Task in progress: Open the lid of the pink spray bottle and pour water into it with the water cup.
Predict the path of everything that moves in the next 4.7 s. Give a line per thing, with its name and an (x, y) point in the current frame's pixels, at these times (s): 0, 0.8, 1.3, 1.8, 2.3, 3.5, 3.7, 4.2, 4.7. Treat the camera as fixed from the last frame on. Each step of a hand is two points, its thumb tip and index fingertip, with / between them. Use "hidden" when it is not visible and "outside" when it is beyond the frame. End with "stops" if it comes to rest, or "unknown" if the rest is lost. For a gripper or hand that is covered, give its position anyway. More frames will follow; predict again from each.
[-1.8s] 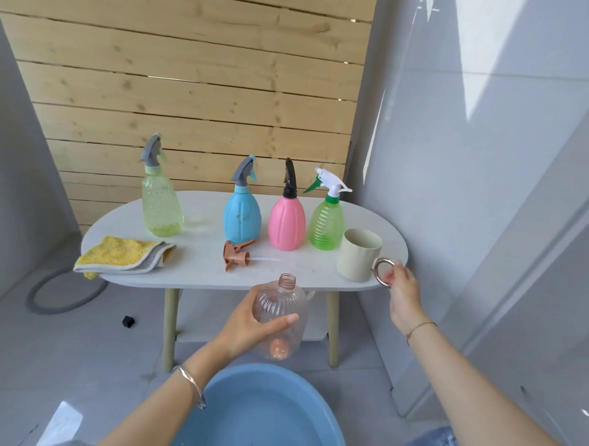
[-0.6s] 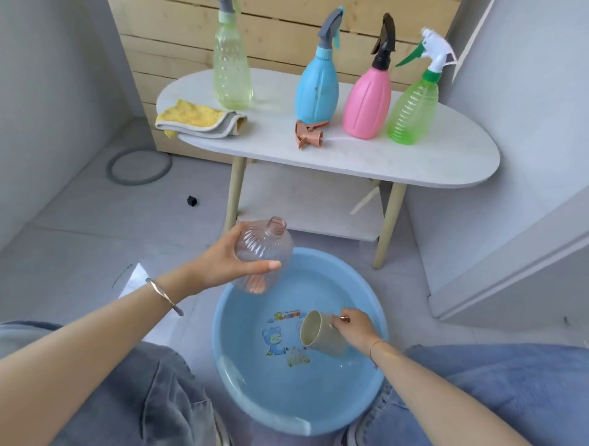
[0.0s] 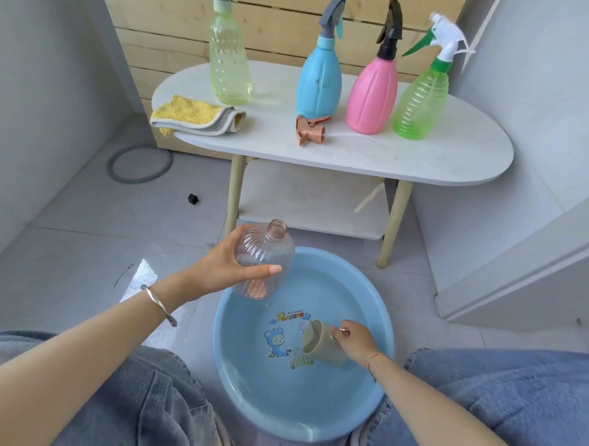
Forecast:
clear pink ribbed bottle: (264, 258) (259, 229) (268, 215) (284, 232) (292, 238) (292, 252) (293, 253) (293, 258) (294, 260)
cream cup with metal ring handle: (324, 343) (314, 321) (351, 234) (370, 204) (357, 219) (359, 236) (360, 238) (361, 241) (361, 243)
left hand: (279, 269)/(268, 231) (277, 234)/(260, 198) (283, 223)/(266, 183) (303, 249)/(286, 207) (310, 262)/(294, 213) (310, 276)/(295, 225) (310, 279)/(297, 227) (311, 283)/(296, 230) (310, 287)/(296, 233)
right hand: (334, 331)/(349, 336) (335, 308)/(347, 319) (391, 221)/(391, 228) (418, 183)/(446, 200) (402, 192)/(435, 211) (392, 205)/(418, 219) (392, 207)/(416, 222) (392, 208)/(415, 224) (389, 208)/(418, 227)

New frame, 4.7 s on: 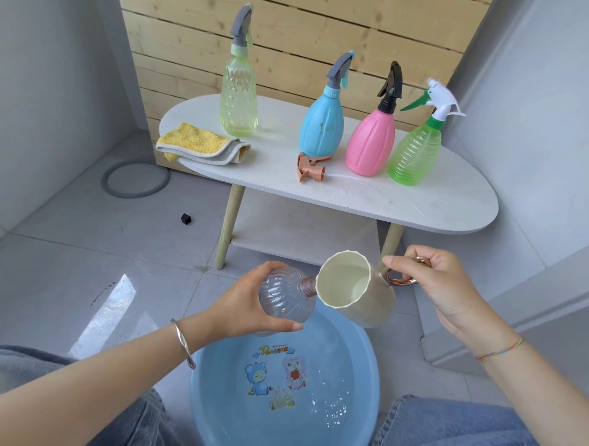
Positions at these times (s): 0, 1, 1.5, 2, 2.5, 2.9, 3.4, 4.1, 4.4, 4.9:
clear pink ribbed bottle: (286, 298) (287, 304) (287, 306) (287, 306) (287, 309) (288, 311) (288, 311) stops
cream cup with metal ring handle: (355, 288) (356, 293) (356, 296) (356, 296) (356, 298) stops
left hand: (301, 328)/(290, 269) (300, 333)/(291, 273) (301, 337)/(291, 276) (300, 338)/(291, 277) (300, 339)/(291, 278) (301, 340)/(291, 279) (299, 341)/(290, 280) (300, 343)/(291, 282) stops
right hand: (383, 255)/(411, 278) (379, 259)/(414, 280) (377, 262)/(410, 281) (375, 262)/(407, 283) (373, 263)/(403, 282) (374, 264)/(406, 283) (373, 265)/(407, 288) (371, 265)/(400, 284) (370, 267)/(400, 286) (368, 267)/(398, 281)

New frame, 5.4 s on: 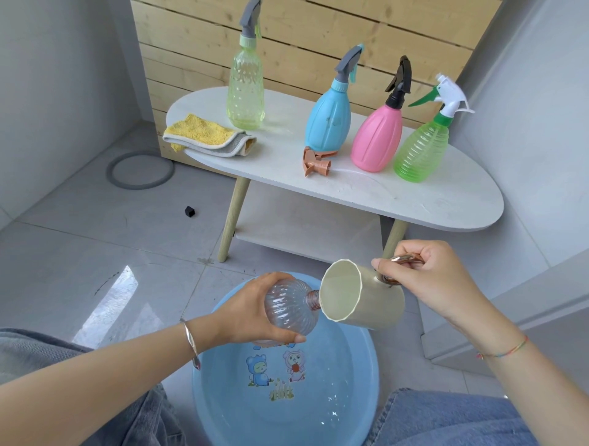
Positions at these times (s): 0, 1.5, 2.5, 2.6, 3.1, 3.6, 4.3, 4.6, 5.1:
clear pink ribbed bottle: (291, 310) (291, 320) (293, 331) (293, 331) (288, 327) (271, 304) (274, 305) (275, 308) (275, 302)
cream cup with metal ring handle: (362, 294) (361, 301) (362, 309) (361, 309) (357, 304) (342, 291) (316, 366) (314, 375) (303, 369)
left hand: (303, 340)/(296, 278) (304, 347)/(297, 290) (307, 359)/(299, 302) (306, 361)/(299, 303) (302, 356)/(294, 299) (295, 320)/(275, 277) (292, 320)/(278, 280) (293, 324)/(279, 282) (294, 317)/(279, 275)
right hand: (371, 260)/(403, 277) (364, 268)/(393, 282) (357, 274)/(396, 287) (357, 275)/(395, 288) (358, 272)/(386, 280) (355, 271)/(365, 286) (322, 344)/(331, 360) (321, 351)/(333, 367) (321, 350)/(336, 364)

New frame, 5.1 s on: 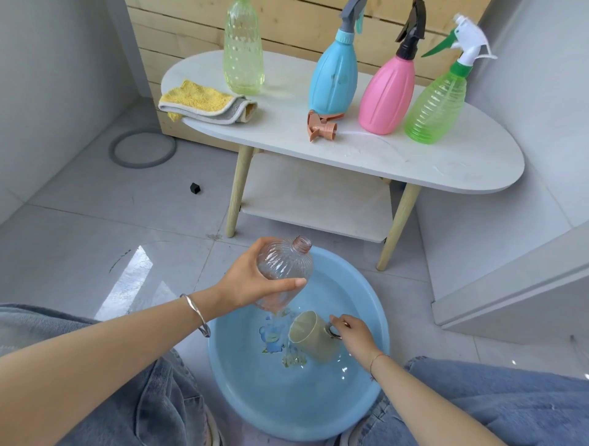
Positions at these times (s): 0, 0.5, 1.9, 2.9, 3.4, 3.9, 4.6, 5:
clear pink ribbed bottle: (283, 270) (281, 248) (301, 265) (300, 272) (300, 274) (300, 275) stops
cream cup with metal ring handle: (314, 336) (341, 280) (371, 250) (370, 253) stops
left hand: (303, 284)/(286, 244) (302, 262)/(282, 224) (319, 293)/(303, 237) (318, 299)/(303, 245) (318, 301)/(302, 248) (318, 304)/(303, 249) stops
right hand: (331, 318)/(346, 331) (367, 257)/(384, 274) (405, 211)/(443, 240) (395, 210)/(431, 241) (391, 211)/(432, 239) (389, 213)/(434, 237) (387, 215)/(429, 236) (385, 216)/(424, 240)

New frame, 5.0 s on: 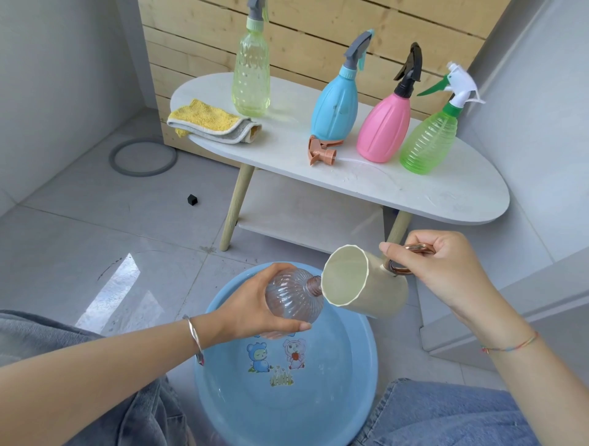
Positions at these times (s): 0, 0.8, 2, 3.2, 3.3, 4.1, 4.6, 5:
clear pink ribbed bottle: (294, 299) (294, 299) (294, 301) (295, 297) (296, 295) (311, 288) (312, 282) (297, 275)
cream cup with metal ring handle: (364, 281) (363, 278) (363, 276) (358, 266) (359, 263) (379, 239) (375, 223) (368, 241)
left hand: (309, 328)/(299, 271) (310, 328)/(299, 272) (312, 330)/(300, 273) (313, 326)/(300, 269) (313, 323)/(301, 268) (331, 312)/(318, 254) (335, 305)/(318, 248) (319, 293)/(301, 238)
right hand: (380, 242)/(415, 269) (377, 241)/(405, 267) (369, 242)/(405, 260) (364, 240)/(405, 260) (367, 237)/(409, 258) (383, 206)/(440, 219) (374, 202)/(431, 211) (402, 201)/(412, 227)

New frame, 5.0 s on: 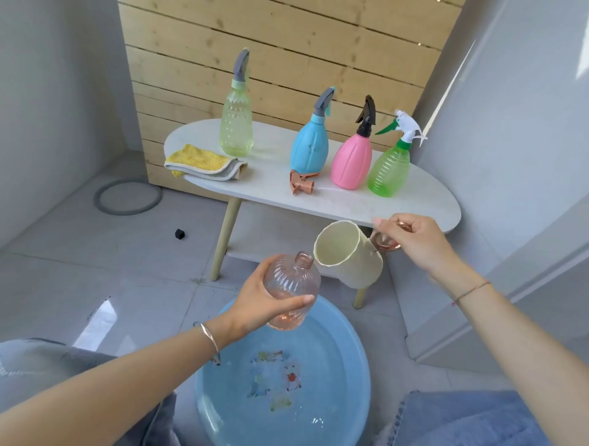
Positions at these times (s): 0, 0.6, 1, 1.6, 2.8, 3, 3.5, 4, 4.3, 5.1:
clear pink ribbed bottle: (291, 289) (278, 294) (274, 296) (277, 284) (293, 297) (291, 296) (290, 301) (291, 305) stops
cream cup with metal ring handle: (348, 254) (316, 365) (310, 376) (312, 348) (351, 259) (347, 264) (348, 269) (349, 274) stops
left hand: (312, 301)/(291, 257) (298, 306)/(279, 271) (289, 309)/(276, 275) (298, 294)/(276, 262) (314, 316)/(292, 273) (312, 314)/(291, 272) (310, 321)/(290, 276) (311, 326)/(290, 279) stops
right hand: (371, 219)/(381, 239) (319, 344)/(333, 356) (313, 355)/(327, 365) (330, 329)/(335, 344) (376, 234)/(407, 246) (364, 239)/(390, 251) (363, 244)/(386, 257) (361, 247)/(387, 256) (359, 248)/(386, 257) (357, 251)/(390, 258)

